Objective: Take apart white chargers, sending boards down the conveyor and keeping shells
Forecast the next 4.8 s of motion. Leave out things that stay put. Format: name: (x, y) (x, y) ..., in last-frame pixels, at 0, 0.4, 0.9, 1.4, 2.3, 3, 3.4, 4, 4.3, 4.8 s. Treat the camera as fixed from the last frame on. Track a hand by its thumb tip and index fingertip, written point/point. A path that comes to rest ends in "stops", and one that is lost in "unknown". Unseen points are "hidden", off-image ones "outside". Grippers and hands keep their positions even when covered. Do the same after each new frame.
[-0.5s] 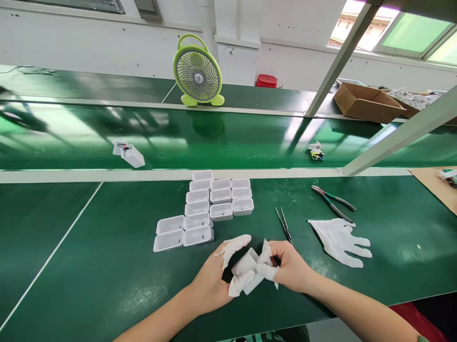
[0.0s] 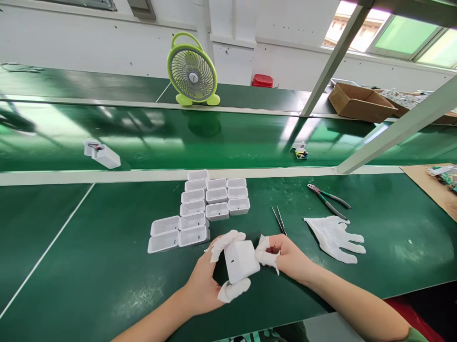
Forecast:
white charger shell: (241, 260) (239, 261) (240, 264) (248, 257) (245, 254) (243, 253) (240, 250) (242, 252) stops
left hand: (244, 276)/(238, 236) (246, 276)/(242, 238) (247, 283)/(242, 237) (243, 277)/(234, 231) (240, 269)/(234, 231) (243, 271)/(234, 229) (239, 262)/(232, 232) (244, 266)/(237, 235) (239, 263)/(240, 236) (240, 268)/(240, 240)
right hand: (252, 260)/(262, 264) (266, 270)/(256, 276) (257, 268)/(248, 276) (265, 268)/(253, 267) (262, 264)/(254, 271) (269, 263)/(256, 264) (266, 260)/(261, 268) (249, 266)/(249, 257) (262, 257)/(252, 250) (263, 263)/(251, 259)

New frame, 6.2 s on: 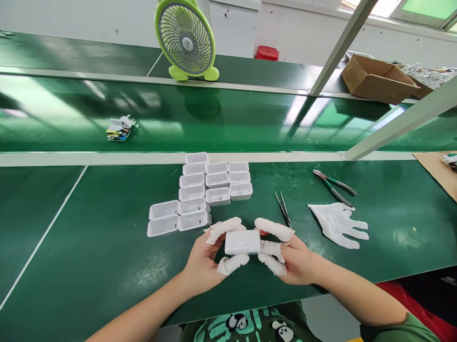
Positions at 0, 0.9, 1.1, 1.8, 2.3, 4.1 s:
white charger shell: (243, 242) (248, 252) (248, 254) (246, 243) (244, 236) (242, 246)
left hand: (244, 255)/(240, 224) (244, 282)/(242, 230) (244, 280)/(243, 230) (237, 265)/(230, 222) (235, 252)/(232, 216) (229, 250)/(239, 228)

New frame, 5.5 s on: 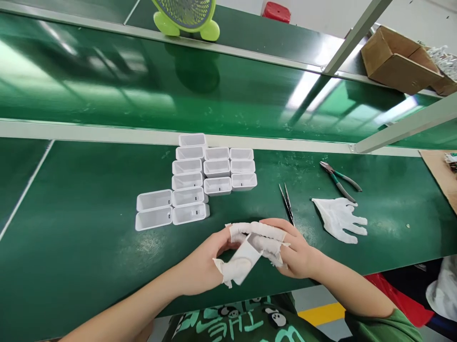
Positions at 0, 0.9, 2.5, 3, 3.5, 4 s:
white charger shell: (244, 259) (246, 261) (249, 257) (249, 260) (251, 262) (254, 252)
left hand: (256, 265)/(261, 236) (256, 278)/(254, 227) (238, 249)/(249, 225) (237, 253)/(248, 239) (237, 260)/(246, 241) (237, 252)/(252, 230)
right hand: (269, 250)/(257, 247) (255, 275)/(245, 237) (272, 279)/(252, 255) (275, 281)/(258, 259) (263, 281)/(255, 261) (299, 147)/(314, 134)

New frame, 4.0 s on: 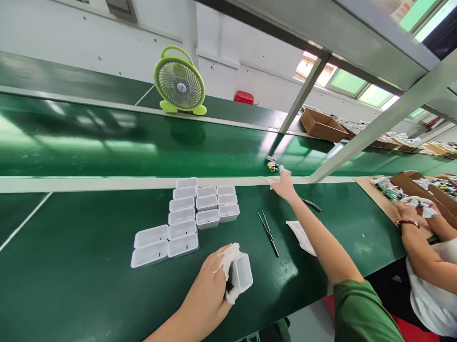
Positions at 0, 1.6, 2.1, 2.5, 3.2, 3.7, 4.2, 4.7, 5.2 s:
white charger shell: (241, 274) (237, 257) (236, 273) (233, 272) (234, 279) stops
circuit board with white plug cap: (273, 165) (260, 238) (265, 236) (267, 252) (268, 249) (265, 249) (263, 247) (261, 248) (263, 252)
left hand: (226, 279)/(238, 251) (233, 255)/(244, 254) (238, 281)/(240, 266) (229, 276)/(241, 255) (227, 277)/(241, 257) (228, 279)/(241, 257) (227, 280)/(241, 254) (227, 279)/(241, 254) (228, 280)/(242, 257)
right hand: (268, 182)/(277, 172) (266, 253)/(248, 219) (269, 270)/(260, 228) (277, 292)/(258, 245) (272, 278)/(261, 243) (268, 293)/(257, 243) (271, 304)/(266, 239) (266, 294)/(261, 242) (265, 288)/(255, 248)

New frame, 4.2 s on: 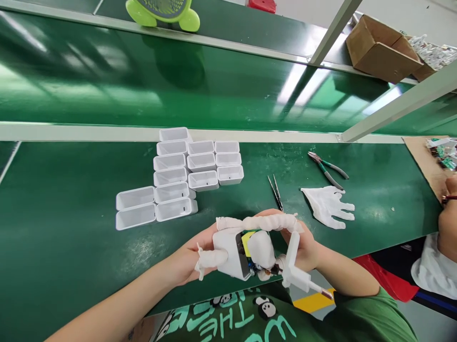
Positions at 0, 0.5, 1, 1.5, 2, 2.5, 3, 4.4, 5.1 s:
white charger shell: (232, 253) (231, 253) (231, 255) (232, 259) (231, 260) (230, 258) (231, 258) (239, 244) (244, 246)
circuit board with white plug cap: (272, 256) (270, 257) (270, 260) (273, 266) (274, 266) (270, 265) (269, 262) (244, 252) (244, 259)
left hand: (224, 256)/(243, 226) (223, 255)/(244, 226) (225, 256)/(245, 229) (227, 259)/(245, 229) (224, 262)/(244, 231) (222, 261)/(241, 230) (222, 261)/(240, 230) (219, 264)/(232, 221) (233, 276)/(225, 289)
right hand: (276, 297)/(277, 224) (270, 283)/(269, 225) (270, 275)/(260, 230) (268, 282)/(267, 231) (266, 281)/(264, 232) (268, 283)/(259, 230) (265, 278)/(263, 228) (253, 251)/(245, 233) (255, 253)/(252, 231)

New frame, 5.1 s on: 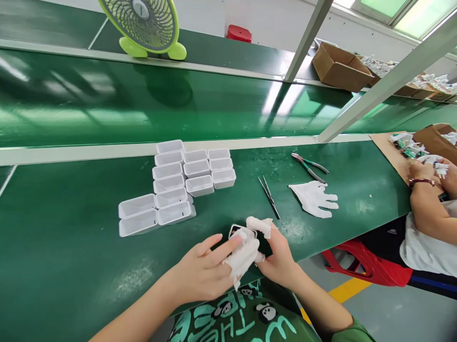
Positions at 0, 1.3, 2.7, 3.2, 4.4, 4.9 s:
white charger shell: (241, 237) (241, 239) hidden (260, 224) (237, 229) (236, 238)
circuit board with white plug cap: (243, 249) (232, 232) hidden (248, 216) (229, 205) (241, 200)
left hand: (234, 263)/(228, 278) (218, 242)/(228, 240) (214, 225)/(214, 216) (221, 229)/(222, 219) (230, 243)/(225, 206) (225, 247)/(230, 215)
right hand: (252, 244)/(247, 222) (246, 244)/(238, 229) unknown

